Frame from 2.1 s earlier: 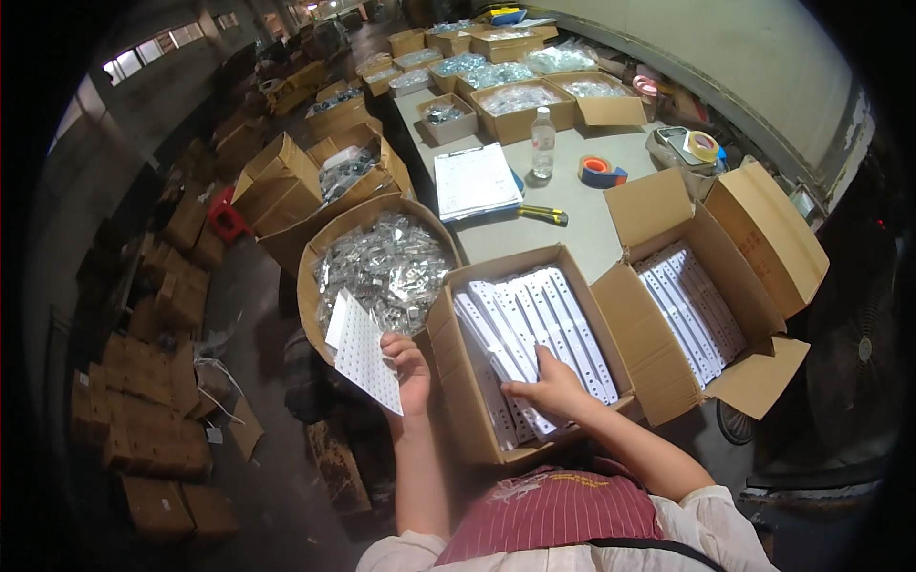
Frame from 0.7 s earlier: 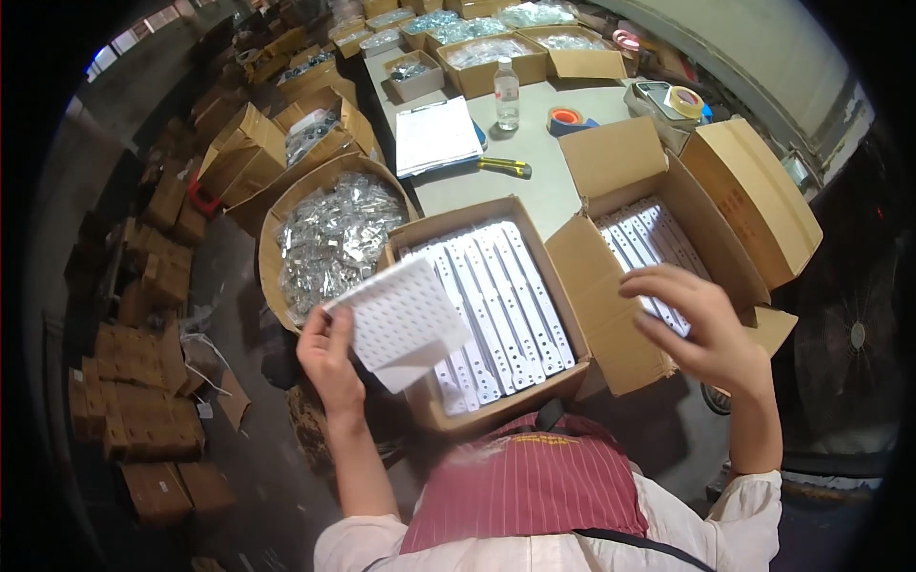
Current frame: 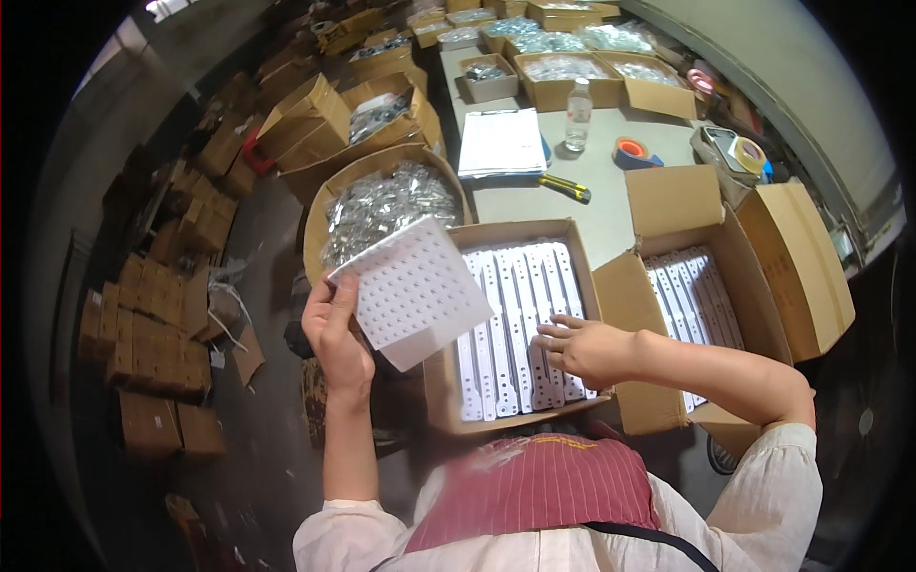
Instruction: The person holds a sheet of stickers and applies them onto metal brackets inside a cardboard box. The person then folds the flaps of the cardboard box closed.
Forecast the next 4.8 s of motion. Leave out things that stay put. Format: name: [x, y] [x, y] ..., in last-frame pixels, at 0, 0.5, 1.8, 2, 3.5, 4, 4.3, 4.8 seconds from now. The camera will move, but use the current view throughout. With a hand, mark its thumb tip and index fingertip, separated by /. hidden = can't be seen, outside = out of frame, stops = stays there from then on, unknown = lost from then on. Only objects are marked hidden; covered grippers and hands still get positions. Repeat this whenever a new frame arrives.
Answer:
white sticker sheet: [412, 290] [384, 300] [557, 356] [568, 361] [557, 348] [588, 364] [588, 372] [591, 374]
left hand: [346, 277]/[357, 270] [325, 295]/[337, 286] [547, 316]/[540, 323] [553, 320]/[544, 327] [527, 307]/[524, 315] [562, 330]/[555, 333] [572, 340]/[565, 342] [568, 335]/[562, 338]
right hand: [581, 369]/[558, 355] [543, 373]/[536, 371] [599, 321]/[594, 308] [602, 334]/[597, 324] [673, 357]/[670, 348] [657, 326]/[665, 317] [608, 345]/[610, 329] [627, 346]/[629, 336]

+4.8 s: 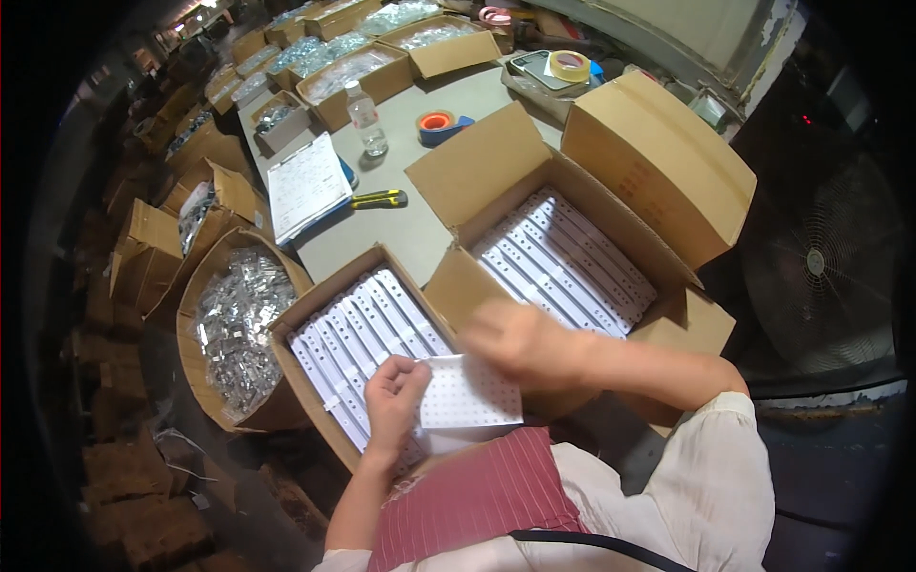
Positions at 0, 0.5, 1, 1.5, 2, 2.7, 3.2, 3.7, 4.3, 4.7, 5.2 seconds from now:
white sticker sheet: [469, 395] [465, 388] [467, 390] [477, 395] [479, 411] [473, 402] [464, 402] [463, 398] [447, 403] [440, 404] [436, 402]
left hand: [426, 369]/[423, 373] [417, 366]/[416, 371] [416, 367]/[421, 369] [432, 367]/[436, 368] [432, 372]/[443, 373] [423, 368]/[432, 369] [410, 365]/[419, 363] [406, 364]/[415, 362] [393, 366]/[401, 364] [391, 363]/[400, 367] [383, 362]/[391, 363]
right hand: [487, 357]/[484, 347] [578, 312]/[580, 304] [589, 296]/[584, 287] [472, 351]/[463, 335] [465, 378]/[451, 364] [598, 290]/[594, 283] [607, 257]/[601, 251] [612, 259]/[604, 251] outside outside outside

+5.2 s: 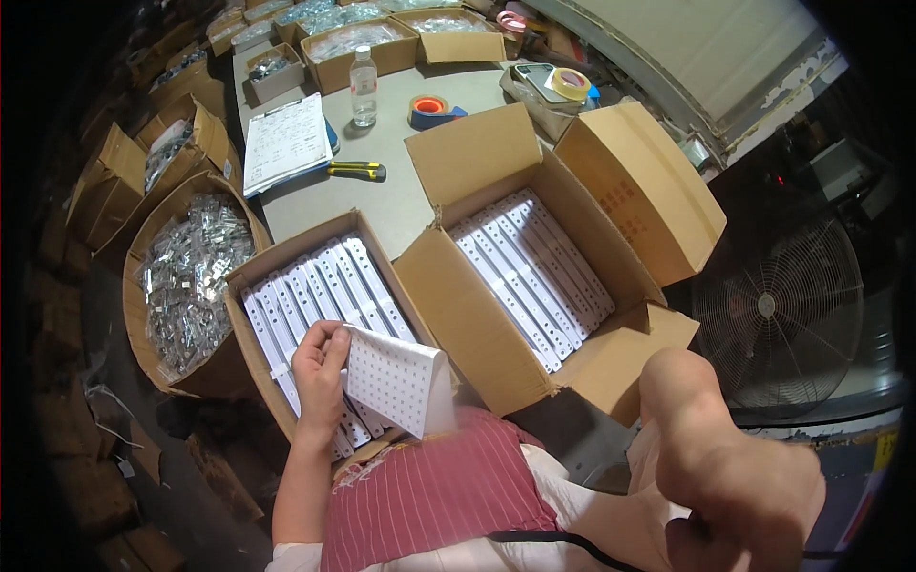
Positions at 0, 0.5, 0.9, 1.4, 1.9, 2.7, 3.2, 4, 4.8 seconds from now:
white sticker sheet: [392, 380] [393, 378] [396, 376] [396, 377] [394, 376] [396, 374] [395, 375] [390, 358] [397, 374]
left hand: [343, 331]/[350, 334] [339, 331]/[346, 332] [341, 331]/[348, 335] [339, 330]/[347, 331] [338, 330]/[346, 332] [339, 329]/[346, 330] [341, 329]/[349, 331] [334, 327]/[340, 324] [367, 333]/[371, 338]
right hand: outside/[710, 550] outside outside/[723, 561] outside outside outside outside [418, 356]/[409, 290] [425, 327]/[439, 327]

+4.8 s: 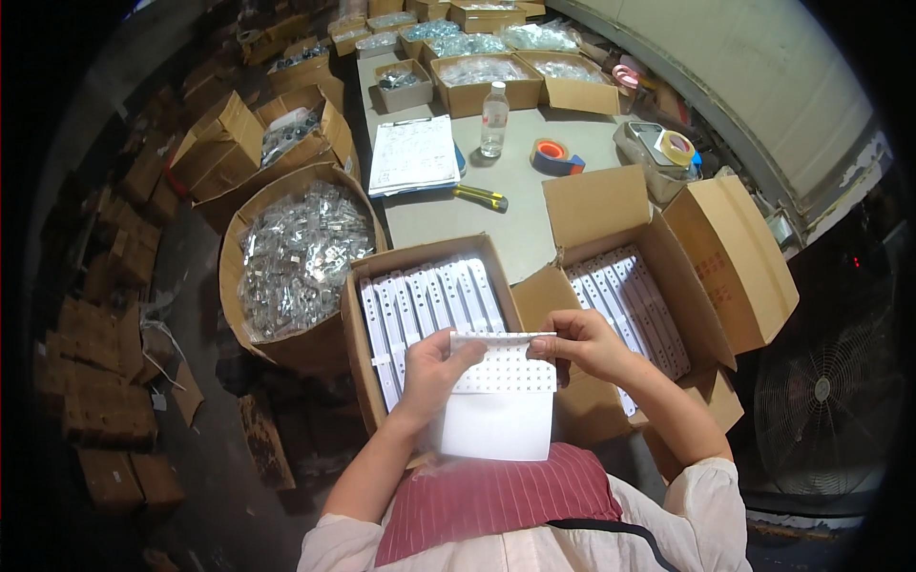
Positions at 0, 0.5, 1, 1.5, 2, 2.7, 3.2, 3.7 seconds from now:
white sticker sheet: [499, 386] [500, 387] [502, 392] [496, 389] [496, 386] [491, 378] [488, 373] [490, 367]
left hand: [484, 345]/[483, 350] [486, 356]/[481, 355] [479, 348]/[480, 348] [465, 345]/[467, 348] [470, 347]/[469, 350] [463, 341]/[461, 346] [456, 338]/[455, 340] [453, 334]/[453, 337]
right hand: [536, 350]/[545, 354] [550, 344]/[546, 335] [546, 352]/[542, 340] [631, 298]/[629, 292] [665, 331]/[658, 326] [679, 322]/[666, 310] [670, 326]/[659, 318] [666, 329]/[655, 308]

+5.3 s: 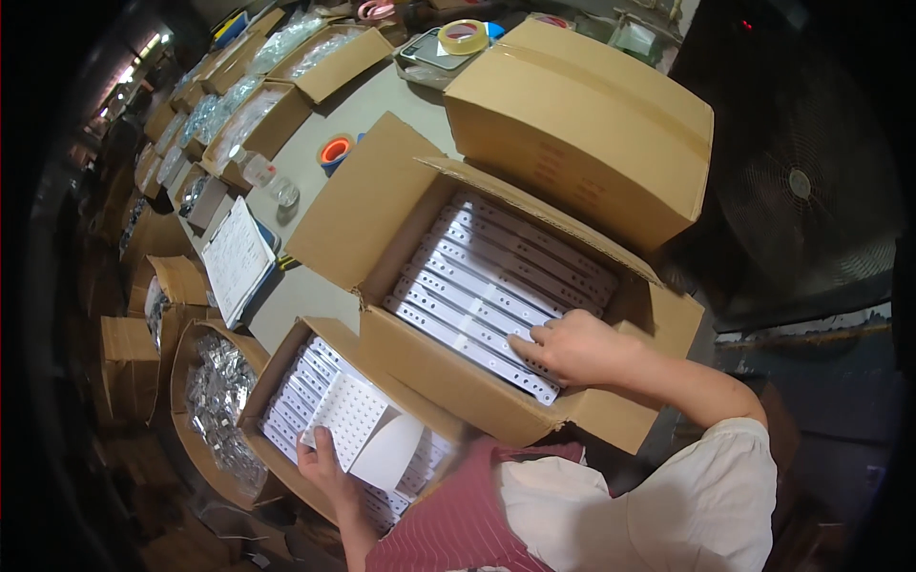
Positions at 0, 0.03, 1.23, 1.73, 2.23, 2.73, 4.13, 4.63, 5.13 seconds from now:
white sticker sheet: [364, 428] [363, 427] [325, 450] [328, 447] [304, 444] [267, 450] [287, 441] [272, 445] [279, 441]
bundle of white metal brackets: hidden hidden [545, 245] [535, 235] [526, 253] [359, 420] [376, 393] stops
bundle of white metal brackets: hidden hidden hidden hidden hidden hidden [534, 249] [433, 376] [341, 409]
left hand: [318, 429]/[321, 420] [318, 430]/[321, 420] [280, 462]/[287, 443] [286, 459]/[284, 440] [276, 465]/[274, 449] [264, 458]/[268, 453] [266, 452]/[278, 422] [258, 450]/[263, 439] [278, 457]/[275, 439]
right hand: [551, 365]/[511, 347] [550, 369]/[510, 352] [574, 280]/[572, 255] [572, 260]/[565, 225] [566, 294]/[582, 261] [438, 473]/[433, 422] [559, 290]/[561, 247] [509, 444]/[509, 370] [376, 442]/[360, 396]

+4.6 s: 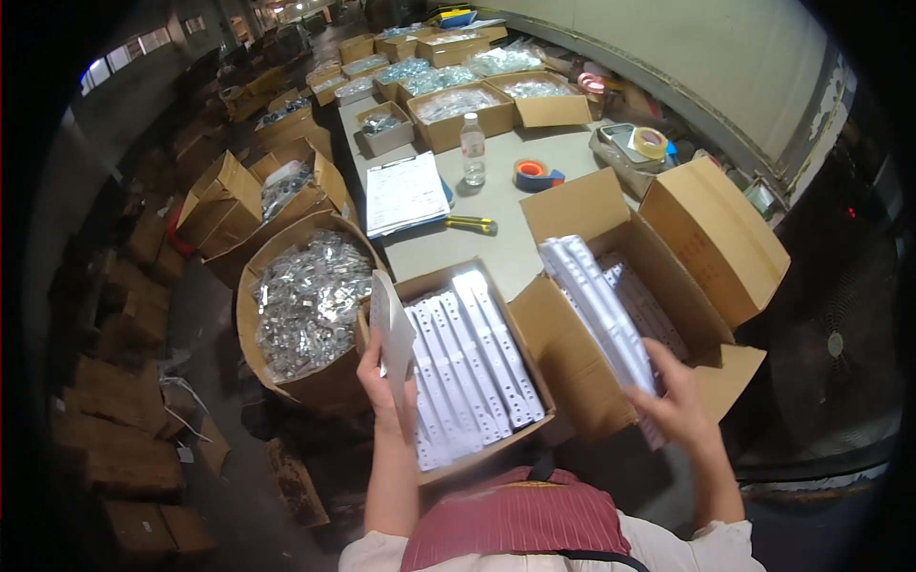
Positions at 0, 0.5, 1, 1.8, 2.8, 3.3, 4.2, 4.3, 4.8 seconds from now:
white sticker sheet: [391, 332] [396, 334] [389, 334] [401, 330] [366, 333] [368, 334] [387, 334] stops
bundle of white metal brackets: [604, 323] [462, 344] [483, 347] stops
bundle of white metal brackets: hidden hidden hidden [630, 305] [428, 354] [435, 367] stops
bundle of white metal brackets: hidden hidden hidden hidden hidden hidden [600, 340] [598, 336] [611, 314]
left hand: [374, 328]/[386, 322] [385, 346]/[391, 331] [371, 335]/[389, 328] [383, 331]/[407, 318] [356, 345]/[368, 340] [354, 340]/[366, 337] [365, 328]/[383, 326] stops
right hand: [630, 393]/[642, 347] [468, 389]/[481, 343] [555, 307]/[568, 300] [650, 345]/[662, 322] [418, 410]/[444, 350] [426, 416]/[417, 354] [604, 376]/[625, 360] [612, 373]/[630, 352] [638, 350]/[649, 322]

